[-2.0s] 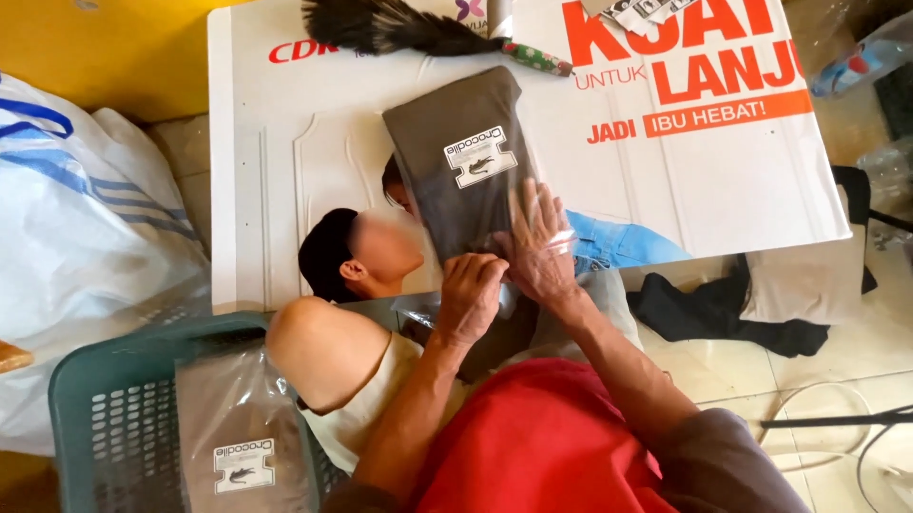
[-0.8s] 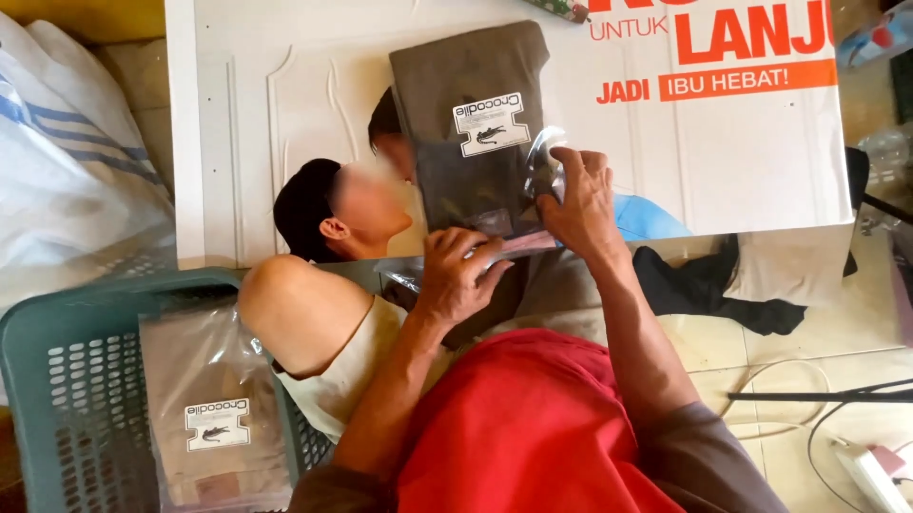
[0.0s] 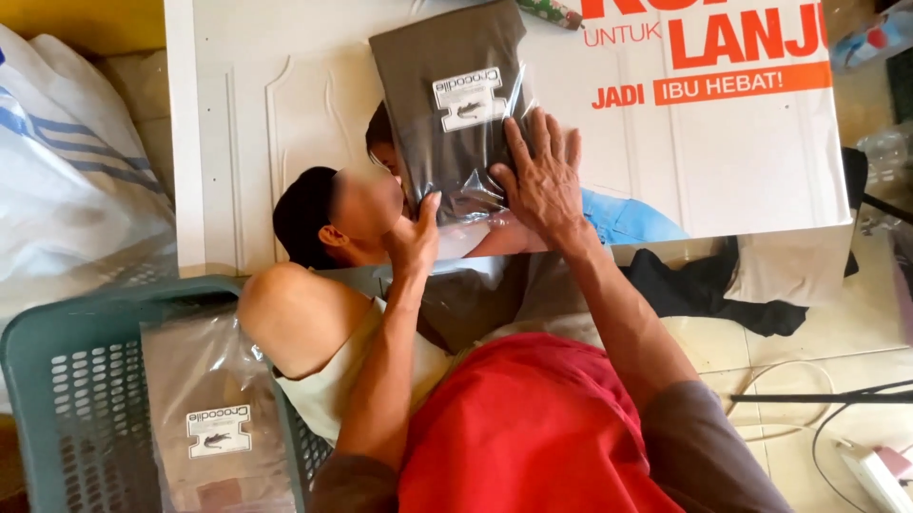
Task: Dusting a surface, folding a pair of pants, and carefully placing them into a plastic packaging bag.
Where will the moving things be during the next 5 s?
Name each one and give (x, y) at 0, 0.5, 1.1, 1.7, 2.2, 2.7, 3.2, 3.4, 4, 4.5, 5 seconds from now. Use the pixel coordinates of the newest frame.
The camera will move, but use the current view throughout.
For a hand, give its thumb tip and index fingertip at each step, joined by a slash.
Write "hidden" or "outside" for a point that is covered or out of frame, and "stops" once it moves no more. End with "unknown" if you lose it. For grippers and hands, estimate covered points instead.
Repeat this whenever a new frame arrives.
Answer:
dark folded pants in a clear plastic bag: (456, 114) (456, 107) (465, 140) (464, 143) (461, 151) (464, 151) (463, 151) (463, 152) (463, 153) (463, 158) (468, 159)
left hand: (436, 192)/(405, 180) (425, 225)/(395, 211) (420, 265)/(385, 248) (485, 251)/(471, 263) (529, 257)/(512, 257) (534, 260)/(516, 256) (533, 261)/(516, 257) (535, 259)/(518, 254) (536, 259)/(515, 252) (546, 259)/(525, 251) (544, 259)/(526, 250)
right hand: (492, 167)/(510, 118) (530, 196)/(557, 146) (550, 255)/(551, 240) (566, 250)/(560, 257) (567, 252)/(560, 259) (562, 253)/(556, 260) (550, 254)/(546, 261) (548, 254)/(545, 261) (550, 255)/(545, 262) (558, 256)/(553, 273) (547, 256)/(546, 266)

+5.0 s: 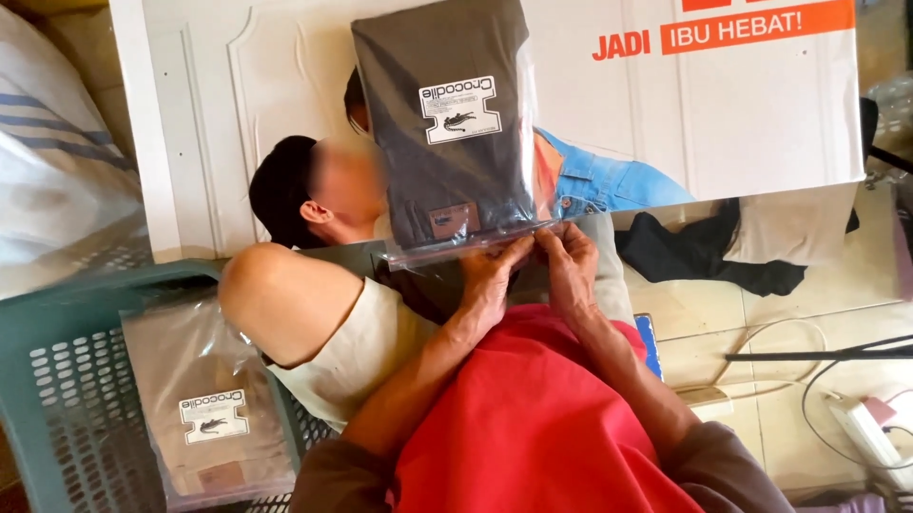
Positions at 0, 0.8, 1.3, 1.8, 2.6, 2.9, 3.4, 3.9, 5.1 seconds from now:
dark folded pants in a clear plastic bag: (452, 125) (448, 129) (470, 120) (458, 111) (468, 113) stops
left hand: (536, 232)/(517, 222) (524, 238)/(505, 225) (473, 238)/(455, 237) (409, 238)/(401, 244) (410, 243)/(392, 250) (406, 243)/(390, 251) (411, 240)/(389, 247) (417, 239)/(388, 242) (404, 243)/(384, 251)
right hand: (539, 229)/(538, 239) (540, 228)/(535, 239) (579, 215)/(570, 232) (565, 215)/(549, 228) (425, 243)/(431, 247) stops

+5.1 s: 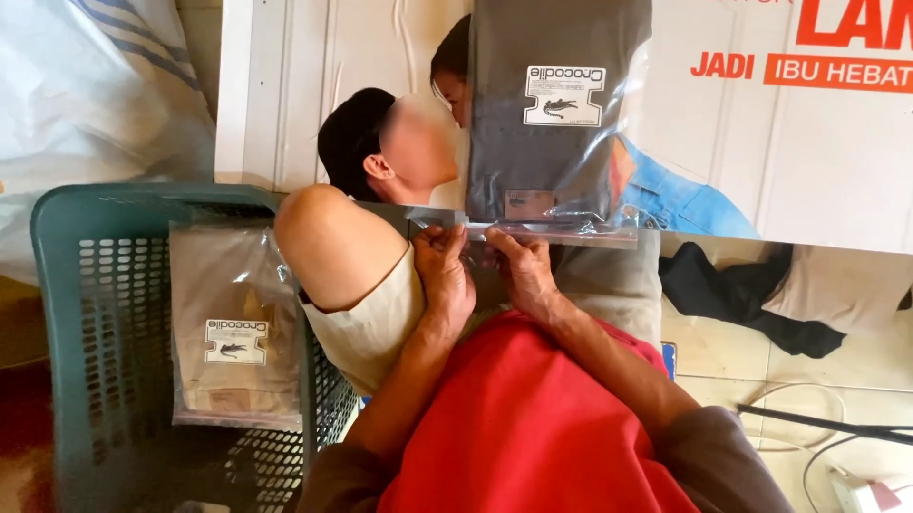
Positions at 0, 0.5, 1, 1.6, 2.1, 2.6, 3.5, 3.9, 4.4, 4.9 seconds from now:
left hand: (462, 224)/(439, 227) (460, 225)/(441, 229) (475, 226)/(450, 227) (477, 226)/(450, 224) (485, 231)/(456, 225) (486, 230)/(458, 228) (519, 233)/(484, 221) (525, 238)/(490, 226) (567, 235)/(549, 232) (566, 236)/(553, 237)
right hand: (489, 227)/(490, 236) (480, 230)/(479, 241) (491, 232)/(492, 237) (494, 230)/(494, 239) (510, 232)/(508, 242) (511, 235)/(513, 239) (580, 239)/(580, 245) (612, 236)/(610, 241) (594, 234)/(592, 242) (588, 236)/(588, 243)

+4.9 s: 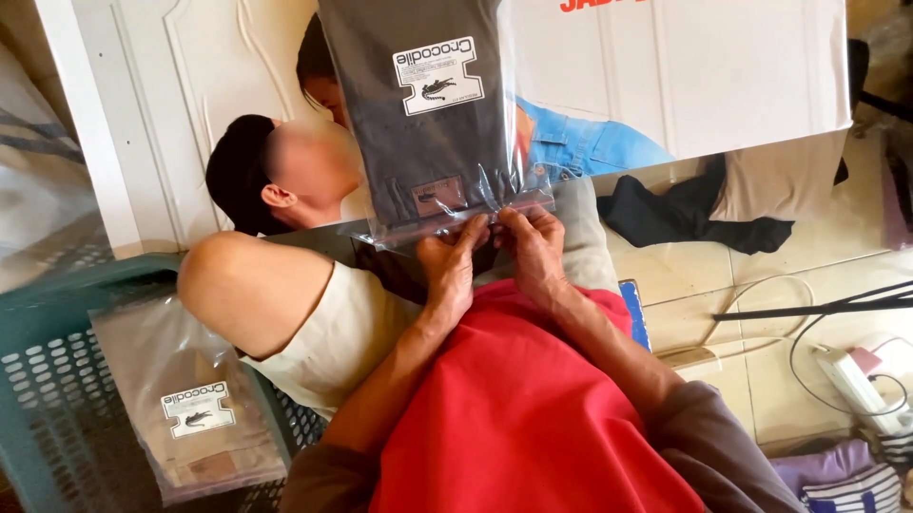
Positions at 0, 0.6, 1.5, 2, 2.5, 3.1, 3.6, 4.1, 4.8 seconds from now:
left hand: (483, 215)/(472, 218) (487, 215)/(478, 217) (491, 217)/(470, 210) (488, 223)/(470, 222) (497, 218)/(485, 223) (494, 225)/(470, 217) (500, 220)/(474, 211) stops
right hand: (505, 208)/(507, 216) (496, 210)/(498, 223) (539, 205)/(538, 212) (543, 203)/(537, 213) (511, 212)/(519, 215) (530, 208)/(542, 203) (520, 211)/(541, 201) (507, 215)/(529, 203) (504, 217)/(527, 208)

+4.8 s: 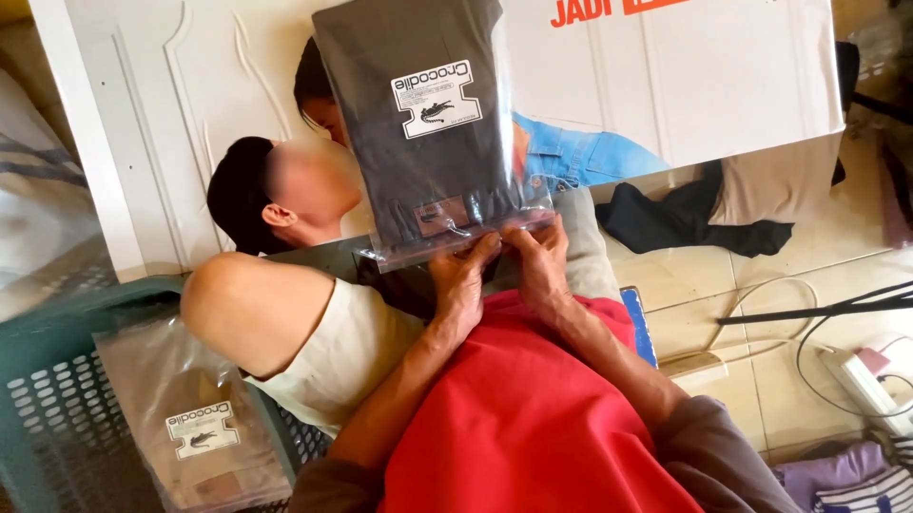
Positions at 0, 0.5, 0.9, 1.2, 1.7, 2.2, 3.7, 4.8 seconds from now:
left hand: (499, 233)/(475, 224) (488, 235)/(472, 230) (490, 233)/(473, 227) (492, 234)/(477, 227) (490, 235)/(472, 226) (493, 235)/(473, 224) (481, 237)/(467, 233) (446, 235)/(415, 227)
right hand: (501, 230)/(523, 220) (499, 228)/(524, 219) (492, 231)/(512, 225) (494, 231)/(512, 227) (502, 228)/(533, 213) (559, 208)/(553, 203) (483, 233)/(495, 231) (491, 221)/(507, 218)

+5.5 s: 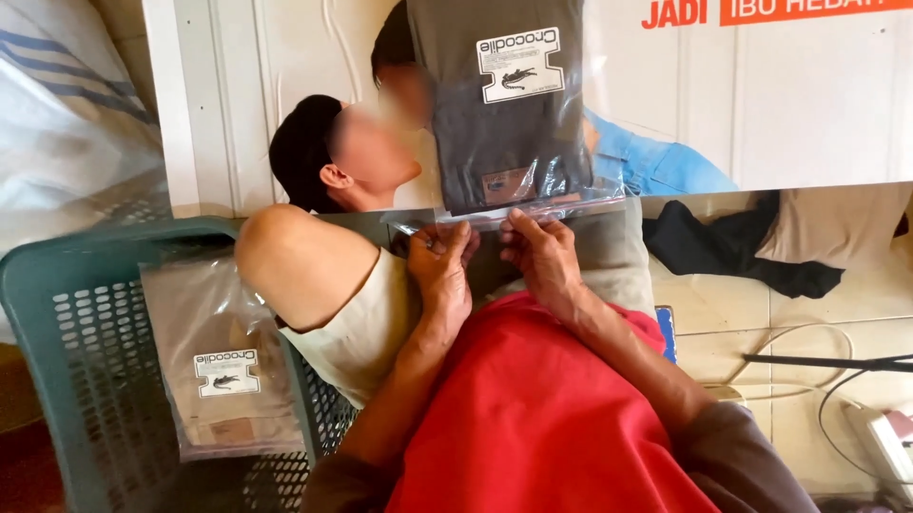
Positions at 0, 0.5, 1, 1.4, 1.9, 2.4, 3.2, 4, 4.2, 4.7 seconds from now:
left hand: (466, 221)/(442, 225) (460, 226)/(436, 227) (459, 224)/(437, 227) (445, 225)/(424, 233) (440, 225)/(421, 231) (451, 226)/(429, 230) (459, 227)/(433, 227) stops
right hand: (513, 211)/(515, 220) (475, 226)/(474, 234) (476, 229)/(476, 235) (470, 227)/(472, 235) (466, 228)/(467, 236) (467, 229)/(467, 238) (477, 227)/(477, 237) (486, 224)/(492, 226) (480, 228)/(486, 230) (480, 230)/(478, 232)

